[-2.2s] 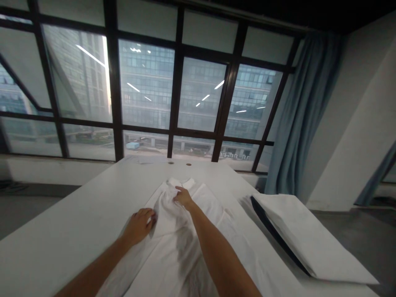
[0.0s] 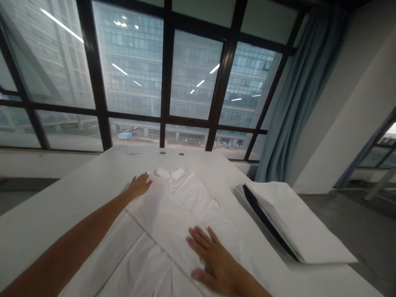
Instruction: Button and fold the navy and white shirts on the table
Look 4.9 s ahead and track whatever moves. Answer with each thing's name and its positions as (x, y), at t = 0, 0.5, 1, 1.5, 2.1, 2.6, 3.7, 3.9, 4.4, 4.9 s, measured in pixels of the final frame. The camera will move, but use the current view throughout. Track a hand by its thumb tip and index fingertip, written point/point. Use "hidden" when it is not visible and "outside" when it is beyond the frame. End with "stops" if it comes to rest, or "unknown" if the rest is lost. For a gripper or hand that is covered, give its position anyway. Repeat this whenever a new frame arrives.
white collared shirt: (168, 239) (168, 239) (168, 239) (168, 239) (166, 244) (162, 241) (184, 241) (189, 240) (188, 239) (172, 243)
left hand: (150, 181)/(148, 176) (156, 186)/(154, 178) (148, 204)/(145, 193) (155, 246)/(161, 223) (133, 286)/(142, 274) (109, 254)/(107, 255) (146, 249)/(148, 244) (177, 279)/(179, 270) (167, 290)/(174, 252) unknown
right hand: (195, 276)/(187, 238) (198, 248)/(194, 219) (198, 204)/(205, 192) (185, 229)/(186, 212) (214, 269)/(204, 268) (205, 290)/(202, 267) (238, 238)/(243, 238) (239, 240)/(247, 241) (244, 238)/(239, 234) (184, 282)/(179, 267)

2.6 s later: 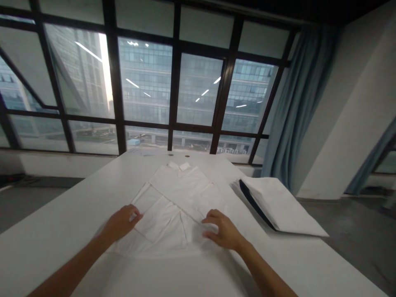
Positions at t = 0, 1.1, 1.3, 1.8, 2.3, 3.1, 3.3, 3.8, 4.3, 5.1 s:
white collared shirt: (174, 208) (189, 211) (193, 213) (192, 214) (181, 210) (180, 210) (182, 226) (180, 219) (181, 209) (181, 209)
left hand: (140, 213)/(138, 216) (165, 208)/(166, 207) (185, 230)/(186, 227) (178, 235)/(182, 218) unknown
right hand: (203, 233)/(201, 223) (231, 214)/(235, 216) (232, 217)/(239, 219) (235, 213)/(231, 212) (189, 231)/(186, 226) (190, 246)/(191, 221) (190, 221)/(190, 217) (188, 193)/(188, 191) (181, 182)/(185, 177) (186, 192)/(190, 184)

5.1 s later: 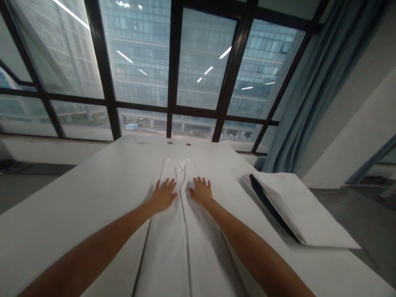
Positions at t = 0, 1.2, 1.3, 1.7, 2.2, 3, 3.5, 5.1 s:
white collared shirt: (184, 223) (190, 244) (189, 219) (181, 210) (179, 205) (179, 212) (178, 206) (187, 217)
left hand: (178, 200)/(178, 189) (149, 250)/(160, 244) (154, 214)/(164, 212) (165, 185)/(158, 192) (167, 178)/(163, 186) (153, 222)/(151, 215) (176, 227)/(180, 212) (183, 232)/(183, 214)
right hand: (189, 192)/(193, 182) (230, 252)/(217, 246) (228, 224)/(218, 225) (199, 190)/(206, 200) (204, 191)/(204, 195) (210, 231)/(212, 221) (179, 227)/(179, 209) (205, 205)/(210, 205)

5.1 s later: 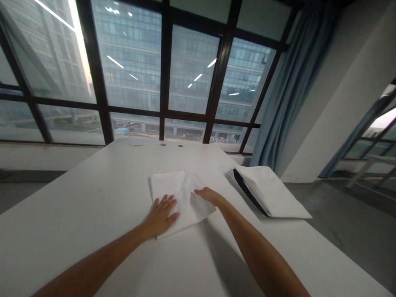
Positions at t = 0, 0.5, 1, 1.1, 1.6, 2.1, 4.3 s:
white collared shirt: (181, 200) (223, 194) (266, 187) (274, 185) (269, 186) (269, 186) (184, 221)
left hand: (177, 212)/(177, 200) (178, 214)/(180, 206) (178, 214)/(180, 206) (178, 214)/(180, 206) (165, 189)/(162, 181) (165, 193)/(162, 185) (163, 214)/(156, 215)

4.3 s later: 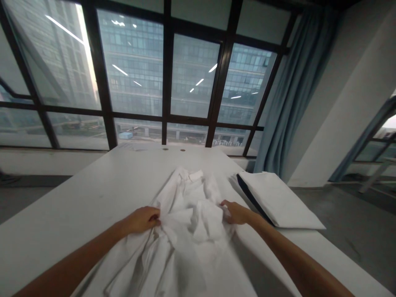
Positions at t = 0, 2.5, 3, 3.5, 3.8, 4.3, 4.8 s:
white collared shirt: (186, 231) (161, 218) (158, 213) (159, 216) (161, 215) (159, 228) (157, 235)
left hand: (163, 224)/(157, 225) (153, 176)/(146, 180) (145, 178)/(140, 176) (145, 179)/(144, 179) (150, 180)/(146, 183) (154, 190)/(154, 183) (159, 200)/(162, 197)
right hand: (228, 217)/(219, 202) (169, 171)/(171, 172) (177, 169)/(175, 167) (179, 178)/(184, 176) (181, 182)/(183, 179) (158, 197)/(161, 190) unknown

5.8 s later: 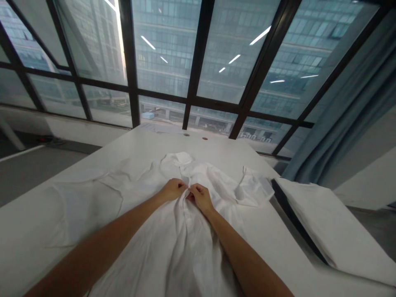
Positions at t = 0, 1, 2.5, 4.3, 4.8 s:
white collared shirt: (179, 227) (180, 224) (176, 210) (139, 176) (139, 176)
white shirt: (328, 227) (328, 227) (328, 227) (338, 222) (214, 181)
left hand: (186, 186)/(185, 192) (184, 190)/(185, 192) (183, 176)/(184, 180) (155, 179)/(157, 174) (193, 168)/(189, 159)
right hand: (189, 188)/(189, 192) (189, 188)/(189, 195) (182, 177)/(184, 181) (332, 188)/(327, 191) (212, 219)/(215, 224)

